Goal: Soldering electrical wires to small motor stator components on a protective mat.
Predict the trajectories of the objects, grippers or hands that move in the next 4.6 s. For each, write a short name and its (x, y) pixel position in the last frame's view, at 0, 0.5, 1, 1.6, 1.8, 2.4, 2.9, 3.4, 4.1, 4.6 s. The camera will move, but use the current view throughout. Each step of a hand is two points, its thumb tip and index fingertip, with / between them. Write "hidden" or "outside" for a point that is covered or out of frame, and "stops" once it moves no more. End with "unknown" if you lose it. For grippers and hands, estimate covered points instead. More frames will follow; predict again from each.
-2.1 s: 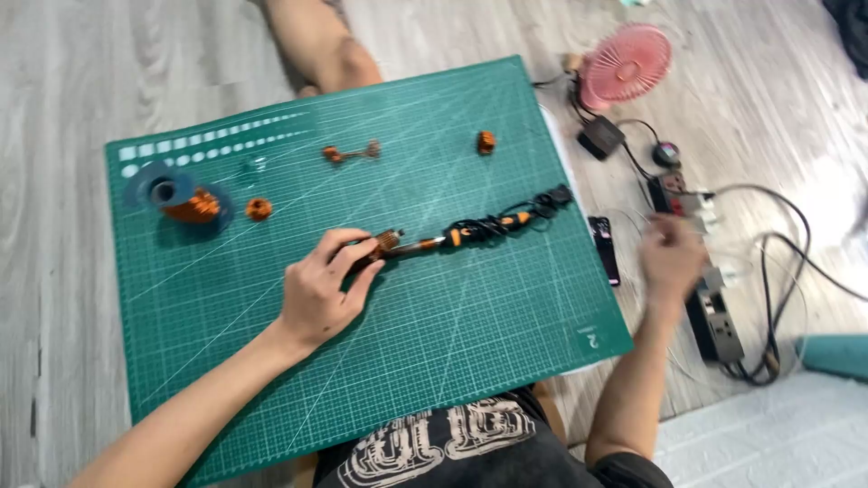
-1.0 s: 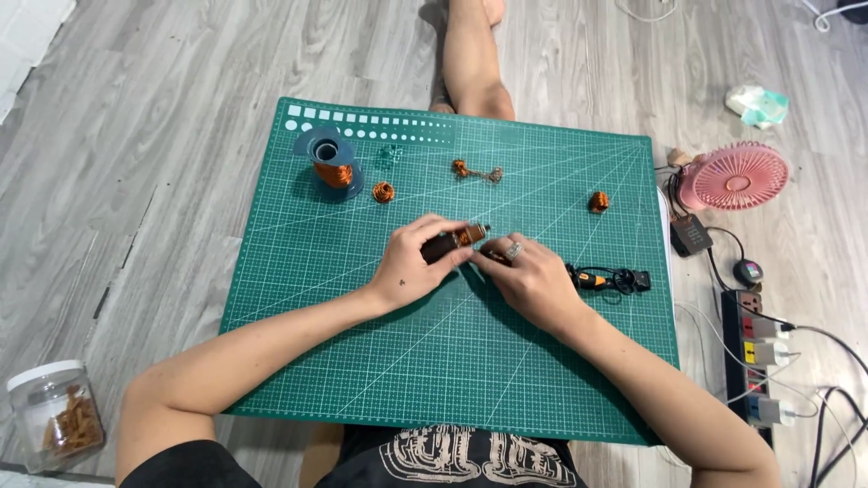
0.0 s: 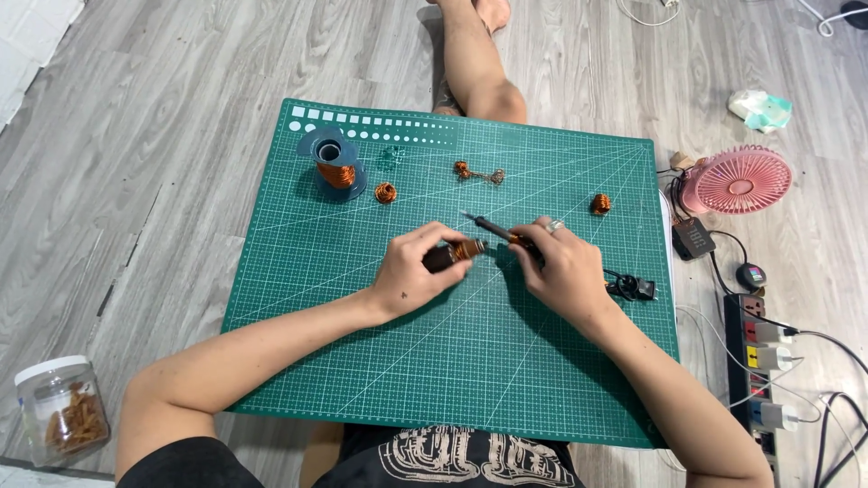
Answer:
brown-handled tool with copper coil: (449, 255) (429, 224) (455, 270) (428, 230) (434, 235) (448, 251) (426, 232) (449, 240) (427, 237) (445, 238)
black and orange soldering iron: (545, 252) (536, 278) (554, 257) (549, 272) (565, 265) (551, 266) (537, 296) (548, 256) (528, 305) (547, 258)
left hand: (472, 261)/(467, 243) (444, 223)/(450, 218) (469, 280)/(480, 272) (429, 205)/(442, 208) (435, 212)/(448, 214) (466, 252)/(472, 249) (429, 206)/(441, 211) (452, 238)/(460, 231) (429, 207)/(440, 213) (450, 234)/(460, 230)
right hand: (515, 243)/(514, 233) (493, 278)/(491, 270) (515, 246)/(515, 232) (507, 274)/(504, 265) (511, 265)/(509, 255) (518, 257)/(517, 242) (483, 304)/(483, 299) (520, 243)/(526, 220) (478, 307)/(473, 307) (520, 246)/(522, 230)

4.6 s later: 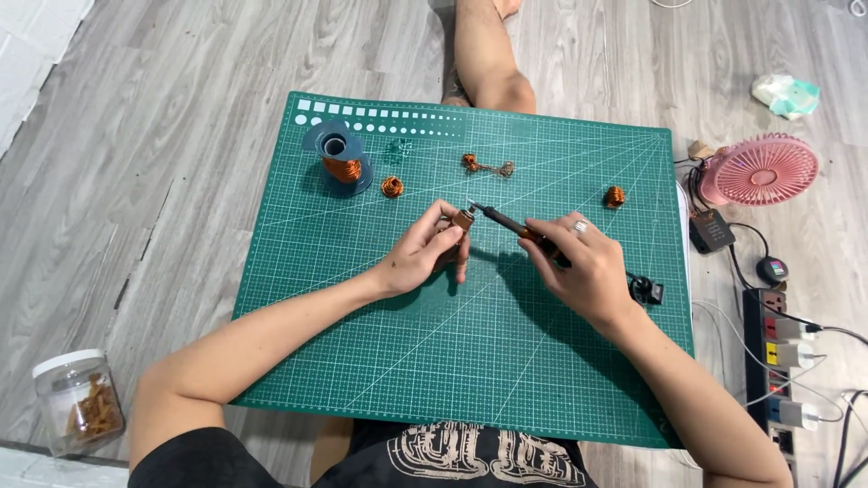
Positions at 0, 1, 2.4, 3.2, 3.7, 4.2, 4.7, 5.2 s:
brown-handled tool with copper coil: (450, 232) (442, 232) (450, 240) (426, 229) (447, 249) (435, 246) (429, 240) (437, 235)
black and orange soldering iron: (556, 251) (553, 279) (562, 244) (545, 282) (570, 239) (528, 292) (558, 263) (552, 259)
left hand: (455, 228)/(466, 224) (446, 224)/(459, 216) (455, 237)/(468, 233) (427, 197)/(442, 203) (455, 248)/(464, 245) (443, 217)/(451, 217) (433, 213)/(445, 213) (445, 226)/(452, 223)
right hand: (527, 240)/(529, 223) (505, 265)/(507, 256) (527, 233)/(529, 224) (499, 283)/(497, 283) (533, 229)/(537, 215) (483, 299)/(477, 301) (519, 252)/(515, 244) (522, 248)/(522, 233)

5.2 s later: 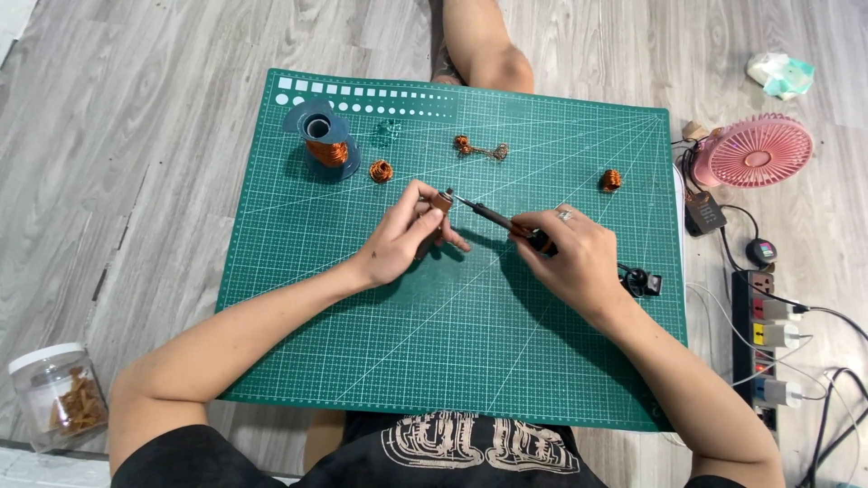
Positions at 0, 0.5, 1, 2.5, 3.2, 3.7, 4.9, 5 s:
brown-handled tool with copper coil: (431, 220) (389, 184) (314, 154) (436, 226) (422, 212) (412, 200) (450, 270) (453, 273)
black and orange soldering iron: (549, 245) (565, 239) (570, 239) (579, 251) stops
left hand: (439, 211)/(447, 207) (395, 184)/(395, 175) (308, 146)/(308, 134) (453, 230)/(456, 223) (445, 212)/(439, 203) (425, 194)/(430, 190) (470, 285)/(480, 258) (464, 299)/(478, 261)
right hand: (519, 234)/(519, 219) (538, 225)/(537, 216) (540, 228)/(543, 218) (510, 252)/(507, 232) (489, 273)/(470, 262) (495, 295)/(477, 288) (489, 263)/(478, 261) (494, 253)/(482, 246)

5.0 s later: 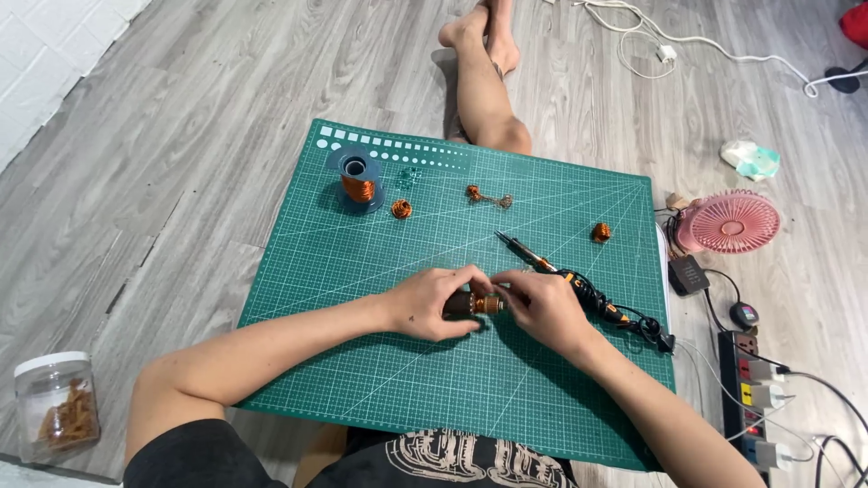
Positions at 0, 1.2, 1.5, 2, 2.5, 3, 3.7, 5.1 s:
brown-handled tool with copper coil: (465, 302) (464, 269) (459, 266) (453, 268) (457, 272) (457, 272) (452, 268) (449, 261)
left hand: (475, 326)/(488, 292) (474, 277)/(472, 259) (472, 274)/(469, 266) (467, 266)/(459, 281) (473, 270)/(456, 289) (470, 280)/(457, 291) (466, 277)/(465, 282) (461, 263)/(461, 272)
right hand: (501, 287)/(490, 280) (503, 291)/(482, 285) (502, 295)/(481, 285) (508, 296)/(486, 292) (508, 296)/(482, 290) (513, 294)/(486, 288) (736, 324)/(725, 313) (666, 355)/(659, 338)

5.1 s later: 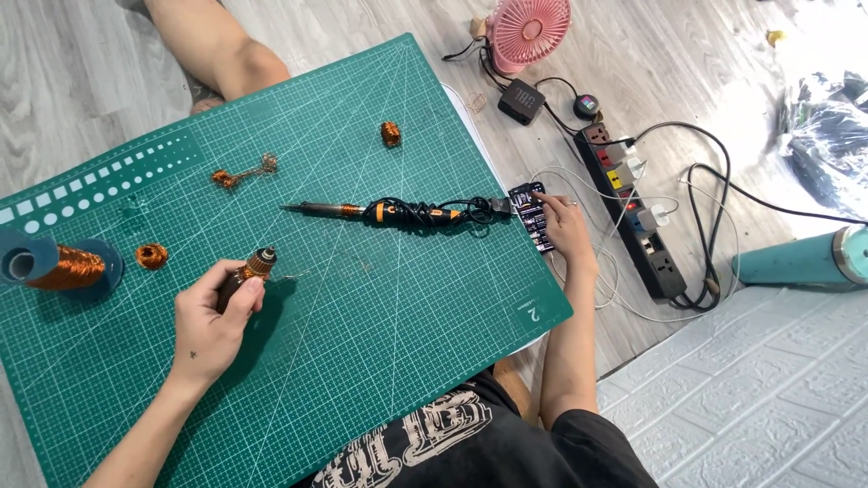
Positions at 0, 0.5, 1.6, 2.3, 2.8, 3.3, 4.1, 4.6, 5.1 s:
brown-handled tool with copper coil: (241, 281) (217, 267) (210, 302) (218, 302) (280, 331) (249, 304) (286, 332) (240, 305) (289, 339)
left hand: (256, 275)/(267, 281) (239, 264)/(243, 268) (225, 298)/(229, 303) (230, 299)/(238, 302) (296, 339)/(286, 316) (263, 309)/(266, 297) (300, 336)/(286, 317) (256, 309)/(259, 299) (304, 345)/(288, 320)
right hand: (545, 208)/(533, 195) (574, 294)/(561, 306) (480, 308)/(487, 299) (265, 303)/(252, 299) (289, 280)/(285, 279) (278, 313)/(264, 323) (288, 291)/(284, 291) (292, 308)/(270, 321) (295, 306)/(291, 306)

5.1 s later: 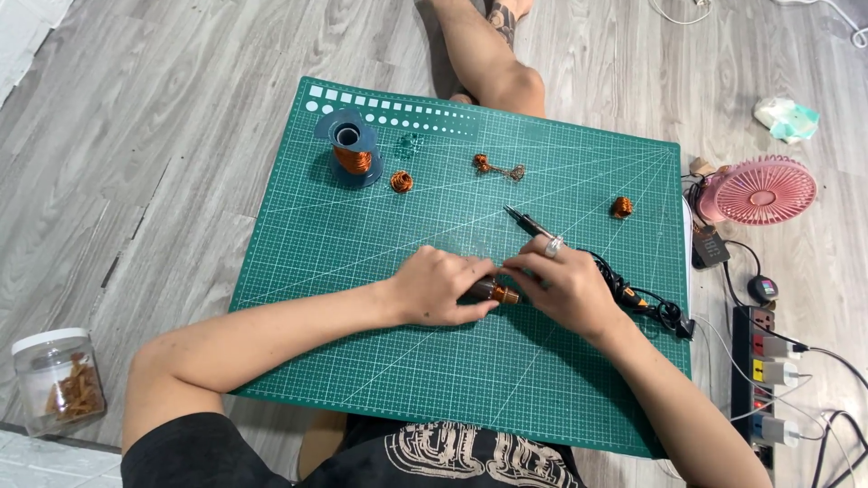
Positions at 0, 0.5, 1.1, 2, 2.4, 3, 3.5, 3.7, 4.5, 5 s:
brown-handled tool with copper coil: (481, 290) (472, 249) (484, 283) (470, 245) (472, 266) (467, 249) (456, 230) (463, 228) (444, 220) (434, 203)
black and orange soldering iron: (594, 267) (594, 267) (583, 276) (562, 280) (560, 281) (562, 253) (562, 278) (584, 255) (617, 232) (600, 252)
left hand: (494, 302)/(486, 277) (487, 258)/(483, 248) (500, 295)/(489, 271) (488, 253)/(479, 239) (497, 281)/(482, 259) (494, 257)/(479, 250) (468, 211)/(476, 234) (472, 214)/(475, 236) (437, 182)/(459, 218) (427, 168)/(448, 204)
right hand: (510, 270)/(509, 268) (510, 277)/(501, 276) (512, 263)/(512, 263) (504, 269)/(502, 262) (503, 269)/(510, 270) (529, 241)/(533, 229) (519, 277)/(513, 265) (546, 243)/(549, 229) (582, 214)/(588, 198) (563, 243)/(562, 231)

